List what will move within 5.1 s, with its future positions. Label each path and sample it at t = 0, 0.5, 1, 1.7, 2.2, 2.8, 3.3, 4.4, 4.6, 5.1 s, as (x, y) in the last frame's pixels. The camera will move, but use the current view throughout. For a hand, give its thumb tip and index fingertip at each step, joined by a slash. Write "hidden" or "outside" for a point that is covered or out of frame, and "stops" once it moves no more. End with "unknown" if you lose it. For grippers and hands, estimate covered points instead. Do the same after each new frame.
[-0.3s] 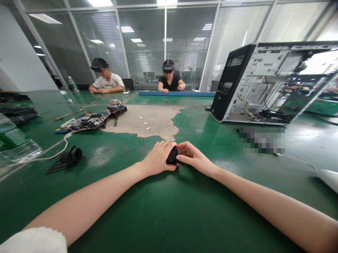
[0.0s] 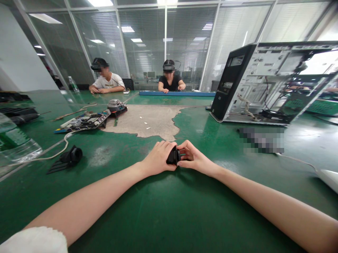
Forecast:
right hand: (178, 164)/(180, 151) (178, 157)/(178, 149) (179, 158)/(180, 151) (179, 155)/(180, 150) (179, 158)/(181, 152) (179, 163)/(180, 152) (178, 156)/(179, 149) stops

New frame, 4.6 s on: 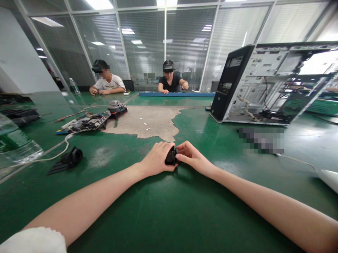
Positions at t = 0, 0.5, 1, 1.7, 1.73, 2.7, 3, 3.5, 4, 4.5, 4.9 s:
right hand: (176, 156)/(178, 151) (178, 157)/(178, 152) (176, 163)/(176, 152) (178, 158)/(178, 152) (178, 157)/(178, 152) (177, 157)/(176, 150) (178, 163)/(180, 151) (173, 159)/(173, 150) stops

